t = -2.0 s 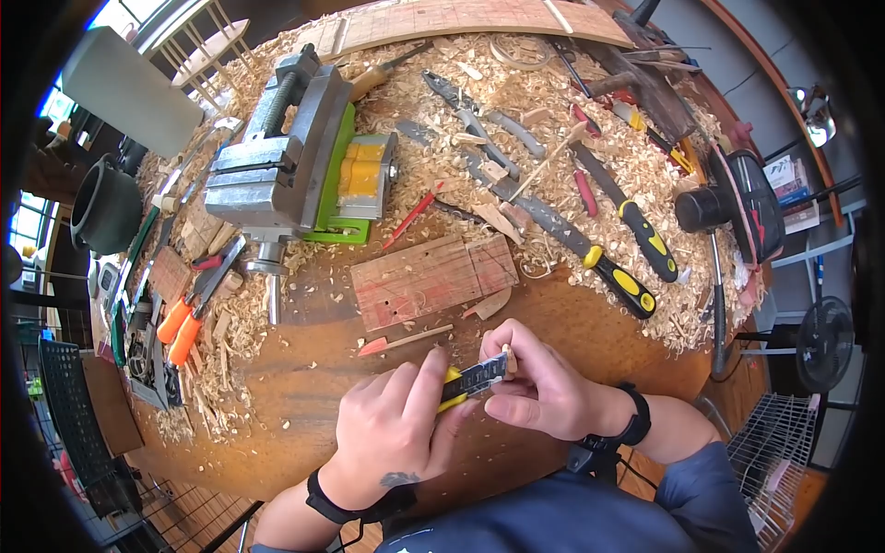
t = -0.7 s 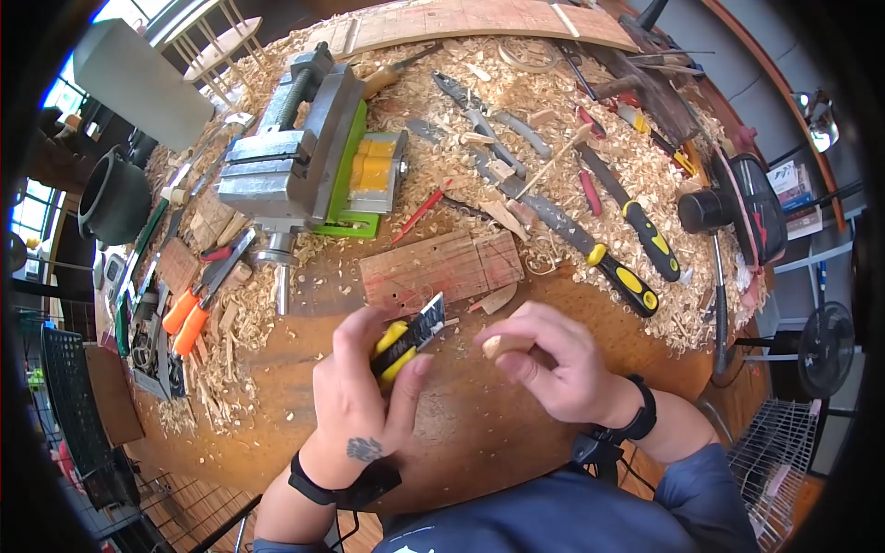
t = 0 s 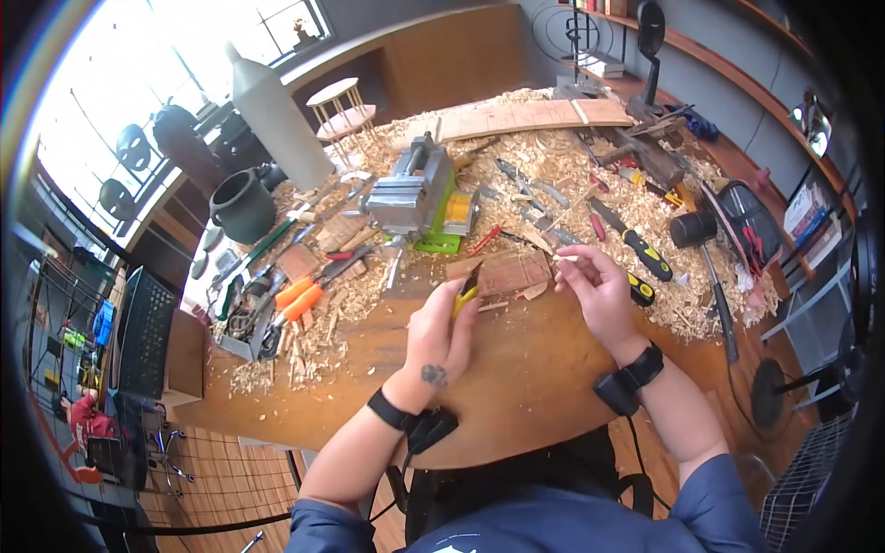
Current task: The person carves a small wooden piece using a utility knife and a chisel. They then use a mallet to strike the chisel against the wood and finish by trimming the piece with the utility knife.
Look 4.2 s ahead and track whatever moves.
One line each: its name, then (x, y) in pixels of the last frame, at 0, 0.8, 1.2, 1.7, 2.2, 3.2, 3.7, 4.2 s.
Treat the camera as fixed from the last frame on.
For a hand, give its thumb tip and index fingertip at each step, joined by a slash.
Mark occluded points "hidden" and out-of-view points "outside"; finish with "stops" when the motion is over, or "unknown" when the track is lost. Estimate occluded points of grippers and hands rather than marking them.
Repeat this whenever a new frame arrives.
yellow and black utility knife: (462, 299) (479, 277) (463, 287) (476, 296) (493, 329) (499, 331) stops
small pale wooden piece: (567, 259) (561, 259) (575, 274) (550, 319) (540, 335) (546, 338) stops
left hand: (468, 300)/(466, 281) (482, 287)/(479, 264) (467, 297)/(470, 271) (474, 305)/(480, 284) (502, 338)/(510, 318) (511, 343)/(520, 322) (513, 345)/(528, 323) (516, 347)/(529, 325)
right hand: (559, 265)/(557, 253) (555, 266)/(554, 265) (571, 277)/(574, 266) (560, 314)/(548, 307) (547, 335)/(542, 326) (555, 336)/(545, 332) stops

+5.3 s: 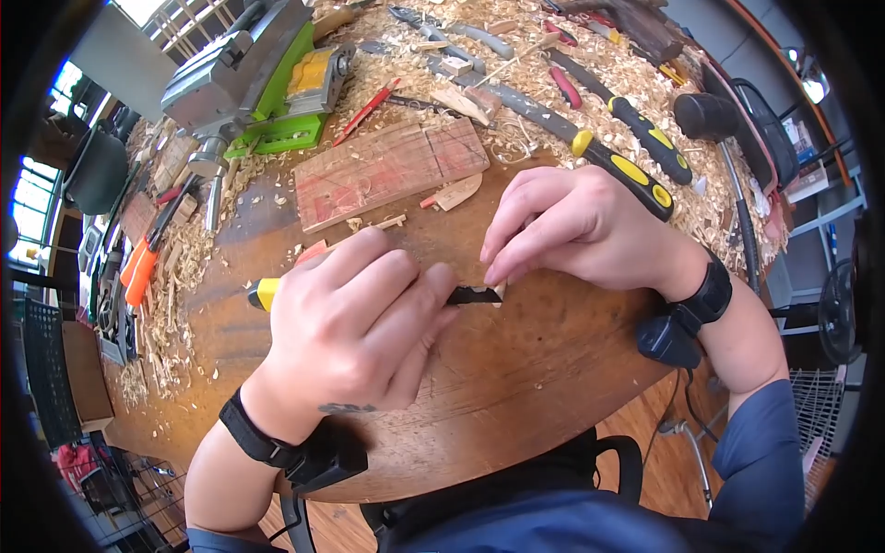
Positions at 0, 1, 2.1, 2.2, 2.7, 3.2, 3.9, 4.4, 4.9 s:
yellow and black utility knife: (387, 294) (391, 290) (377, 302) (376, 302) (383, 295) (390, 300) (387, 300) (385, 322) (384, 304)
left hand: (426, 317)/(441, 276) (436, 306)/(449, 272) (428, 317)/(445, 285) (428, 316)/(444, 284) (428, 306)/(439, 267) (436, 314)/(450, 282) (437, 302)/(443, 271) (438, 326)/(449, 294) (433, 307)/(435, 274)

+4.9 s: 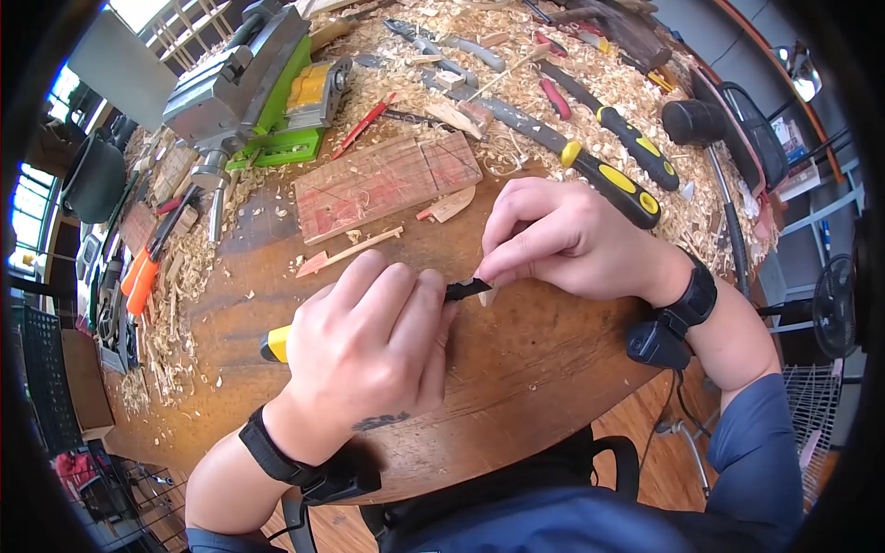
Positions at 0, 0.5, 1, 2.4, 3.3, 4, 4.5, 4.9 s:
yellow and black utility knife: (384, 312) (387, 330) (388, 314) (388, 316) (392, 319) (374, 303) (377, 302) (382, 310)
left hand: (430, 314)/(432, 283) (436, 333)/(446, 305) (430, 319)/(432, 288) (429, 319)/(435, 294) (437, 330)/(438, 312) (410, 296)/(409, 283) (417, 294)/(410, 287) (420, 311)/(420, 293)

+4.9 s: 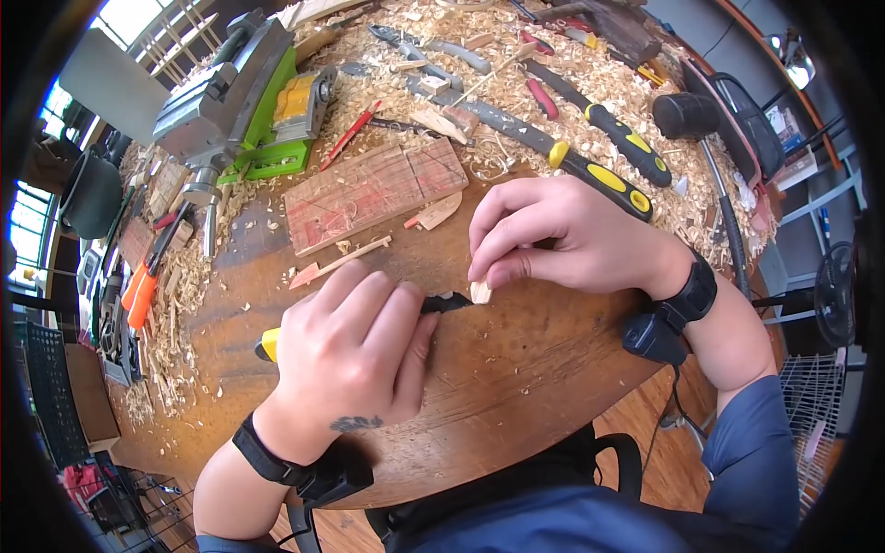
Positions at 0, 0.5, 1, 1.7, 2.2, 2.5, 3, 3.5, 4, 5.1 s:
yellow and black utility knife: (372, 319) (380, 321) (380, 309) (376, 317) (381, 319) (381, 311) (389, 311) (383, 317) (379, 315) (392, 314)
left hand: (410, 319)/(408, 302) (422, 325)/(422, 308) (416, 317)/(423, 295) (423, 327)/(428, 301) (427, 327)/(429, 310) (423, 312)/(422, 293) (429, 310)/(431, 289) (428, 318)/(426, 298) (419, 318)/(417, 299) (438, 312)/(443, 287)

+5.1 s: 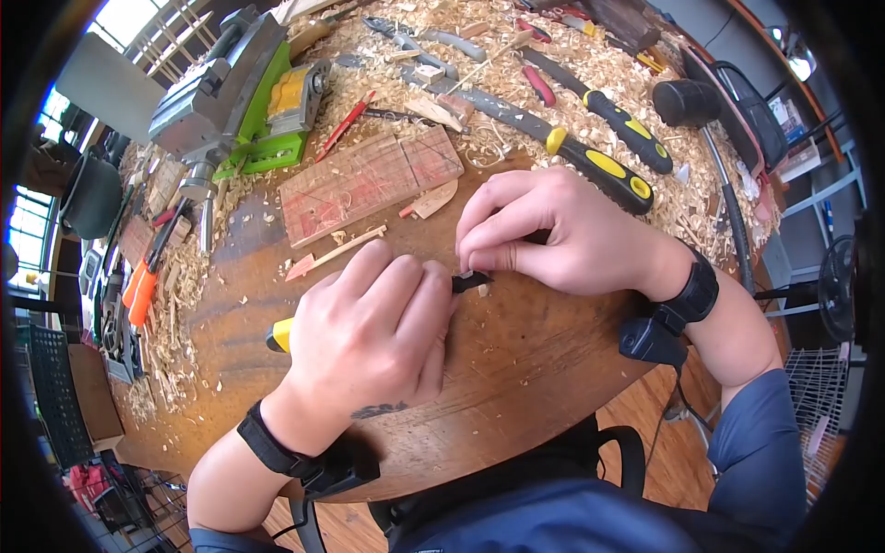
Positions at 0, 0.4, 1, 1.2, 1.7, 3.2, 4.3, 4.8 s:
yellow and black utility knife: (387, 304) (385, 306) (394, 299) (387, 305) (379, 311) (390, 299) (366, 291) (321, 279)
left hand: (433, 302)/(438, 276) (431, 307)/(435, 281) (448, 311)/(450, 285) (435, 317)/(443, 289) (427, 327)/(423, 314) (437, 309)/(441, 283) (407, 291)/(397, 283) (361, 266)/(349, 264)
right hand: (479, 262)/(467, 261) (479, 263)/(467, 262) (486, 264)/(468, 260) (484, 263)/(468, 259) (477, 261)/(469, 263) (478, 263)/(466, 260) (496, 268)/(472, 265) (492, 273)/(445, 224)

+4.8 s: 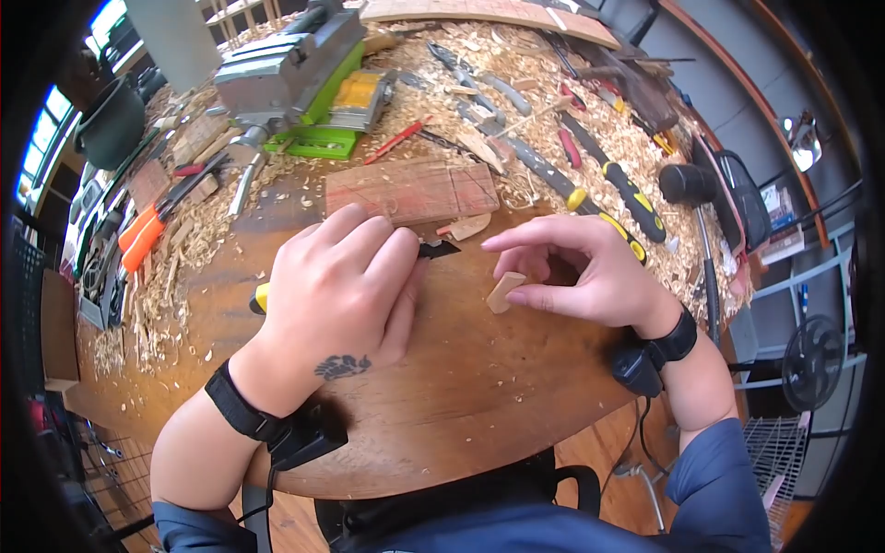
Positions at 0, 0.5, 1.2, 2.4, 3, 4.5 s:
yellow and black utility knife: (364, 271) (354, 282) (355, 279) (367, 276) (372, 266) (389, 299)
small pale wooden piece: (505, 292) (523, 312) (526, 307) (502, 288) (502, 264) (499, 270)
left hand: (402, 268)/(397, 263) (412, 283)/(398, 280) (412, 282)/(403, 263) (391, 290)/(396, 260) (393, 284)/(414, 219) (408, 303)/(426, 251)
right hand: (514, 298)/(485, 249) (531, 281)/(507, 269) (529, 335)/(506, 302) (526, 294)/(501, 253) (520, 270)/(513, 238) (513, 277)/(518, 263)

